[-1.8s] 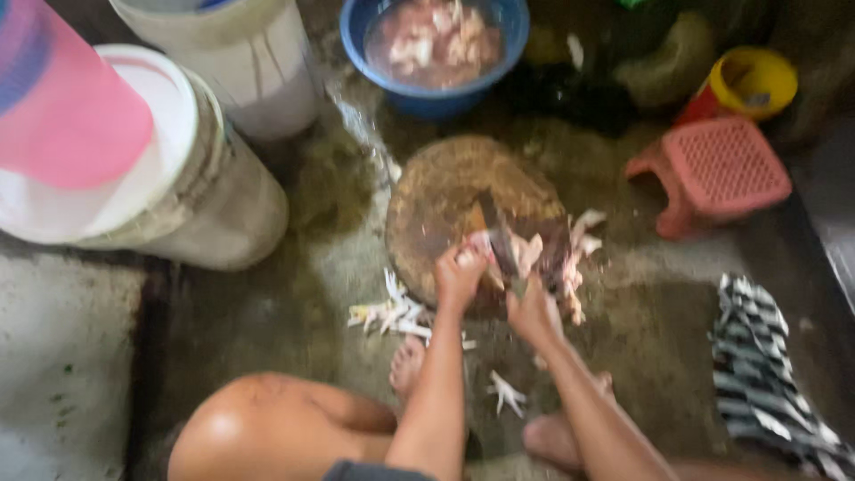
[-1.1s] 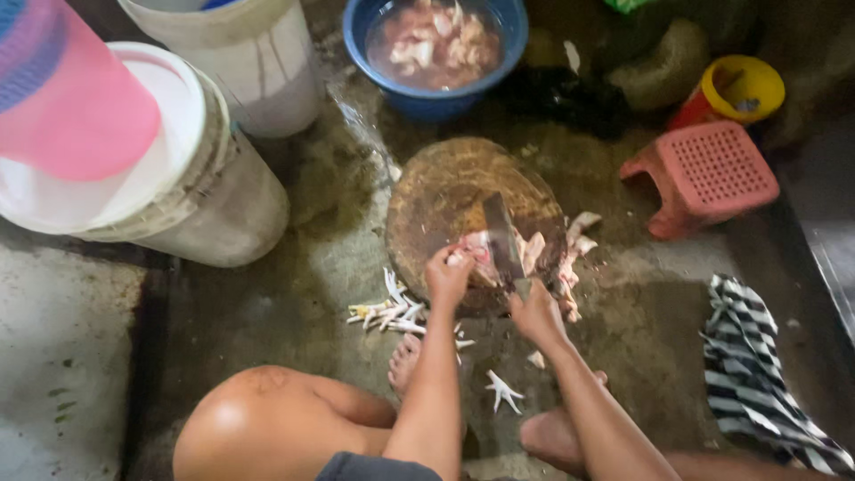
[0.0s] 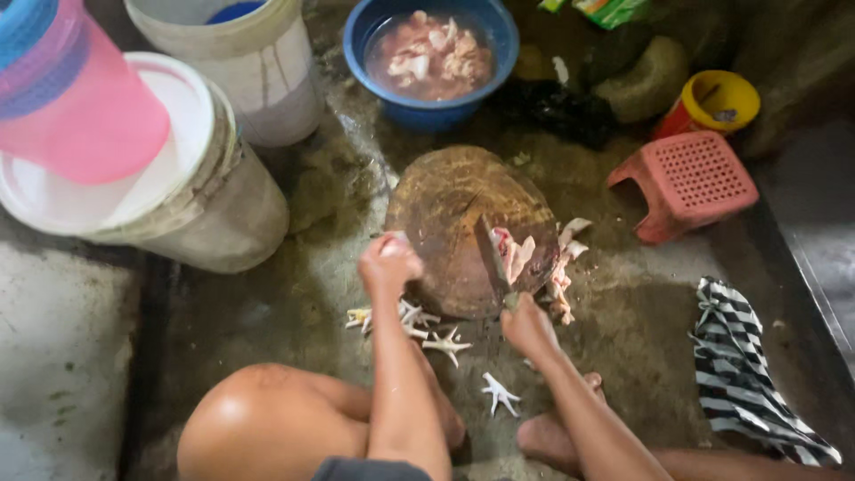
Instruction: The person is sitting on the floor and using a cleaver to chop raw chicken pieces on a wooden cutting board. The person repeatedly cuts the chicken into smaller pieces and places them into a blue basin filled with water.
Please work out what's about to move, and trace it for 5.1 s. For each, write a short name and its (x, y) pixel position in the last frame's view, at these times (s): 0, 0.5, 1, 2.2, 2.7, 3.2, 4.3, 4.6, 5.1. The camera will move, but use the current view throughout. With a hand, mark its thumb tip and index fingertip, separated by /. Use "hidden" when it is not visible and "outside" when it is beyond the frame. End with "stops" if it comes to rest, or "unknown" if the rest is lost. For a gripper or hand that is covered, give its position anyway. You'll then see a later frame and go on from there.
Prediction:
steel cleaver: (493, 263) (546, 262) (541, 279) (515, 233) (505, 247) (502, 253) (511, 274) (484, 241) (518, 201)
pale raw chicken wing portion: (395, 246) (501, 262) (502, 267) (481, 261) (482, 263) (482, 261) (497, 263) (490, 269) (489, 269)
large pink raw chicken piece: (514, 254) (576, 248) (556, 244) stops
left hand: (405, 259)/(398, 246) (519, 286)/(515, 275) (500, 260)/(481, 256) (471, 250)/(471, 255) (475, 255)/(472, 259) (479, 254)/(476, 256) (488, 263)/(477, 260) (484, 270)/(471, 240) (469, 267)/(462, 269)
right hand: (504, 321)/(517, 314) (551, 309)/(566, 304) (548, 334)/(564, 325) (524, 275)/(532, 268) (507, 288)/(524, 281) (508, 290)/(518, 280) (534, 326)/(545, 318) (501, 282)/(501, 274) (525, 256)/(535, 231)

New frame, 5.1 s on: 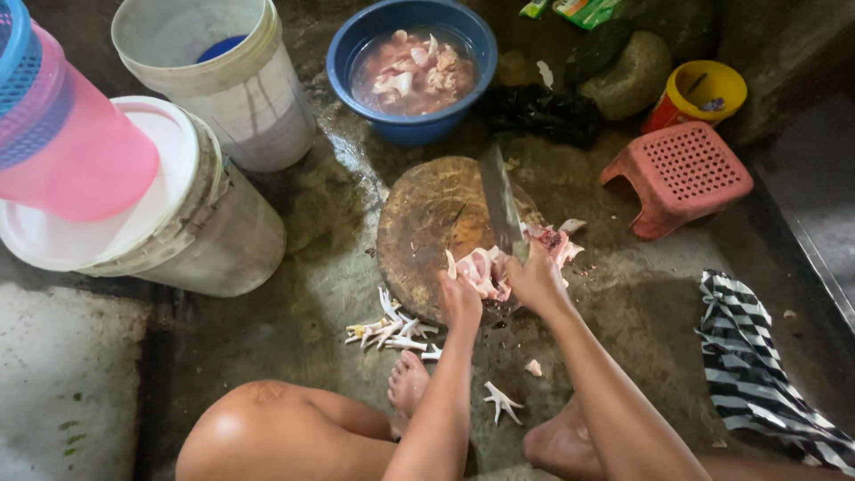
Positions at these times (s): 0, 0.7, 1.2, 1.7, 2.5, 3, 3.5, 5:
steel cleaver: (502, 203) (502, 175) (514, 247) (488, 262) (470, 238) (482, 222) (484, 167) (475, 284)
pale raw chicken wing portion: (481, 273) (478, 266) (475, 282) (465, 264) (465, 272) (465, 262) (466, 265) (471, 258)
left hand: (460, 272)/(454, 274) (455, 264)/(449, 267) (455, 270)/(447, 275) (459, 261)/(451, 269) (458, 268)/(446, 255) (451, 263)/(439, 265) (445, 271)/(433, 272) (437, 257)/(430, 258)
right hand: (512, 258)/(522, 232) (507, 263)/(527, 243) (516, 298)/(532, 281) (511, 322)/(521, 313) (484, 274)/(487, 275) (482, 276)/(503, 262) (492, 264)/(513, 241) (506, 332)/(517, 318)

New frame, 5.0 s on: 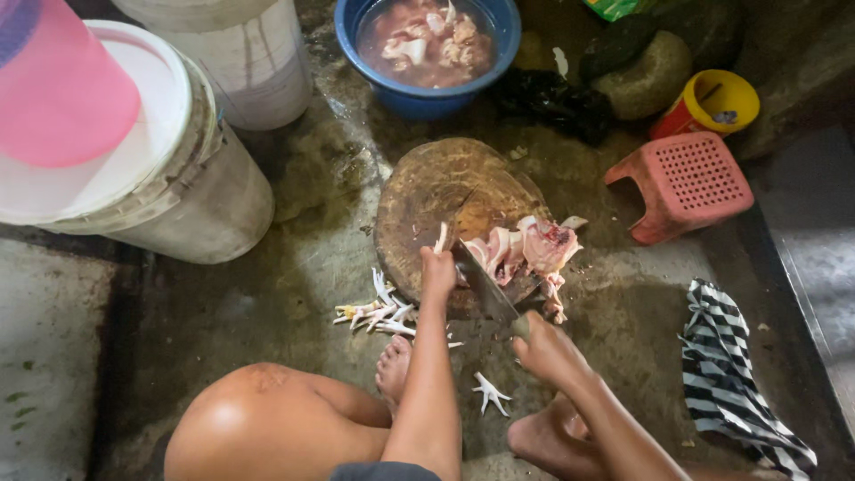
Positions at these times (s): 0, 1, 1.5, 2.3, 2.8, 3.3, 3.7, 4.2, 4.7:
steel cleaver: (485, 286) (475, 202) (481, 210) (590, 244) (625, 300) (610, 298) (648, 308) (627, 314) (555, 318)
pale raw chicken wing portion: (476, 254) (454, 265) (457, 265) (493, 259) (509, 245) (480, 83) hidden hidden hidden
large pink raw chicken piece: (548, 244) (548, 244) (548, 244) (548, 244) (548, 244) (548, 244) (564, 247) (516, 262) (492, 270)
left hand: (441, 250)/(433, 249) (423, 261)/(409, 263) (415, 258)/(402, 261) (469, 241)/(465, 239) (504, 259)/(489, 240) (486, 87)/(471, 87) (591, 222)/(540, 198) (510, 248)/(516, 246) (486, 253)/(476, 253)
right hand: (514, 339)/(526, 325) (474, 280)/(487, 270) (491, 283)/(505, 268) (571, 304)/(572, 308) (610, 366)/(607, 370) (597, 366)/(593, 368) (619, 362)/(618, 363) (605, 372)/(605, 378) (564, 383)/(579, 377)

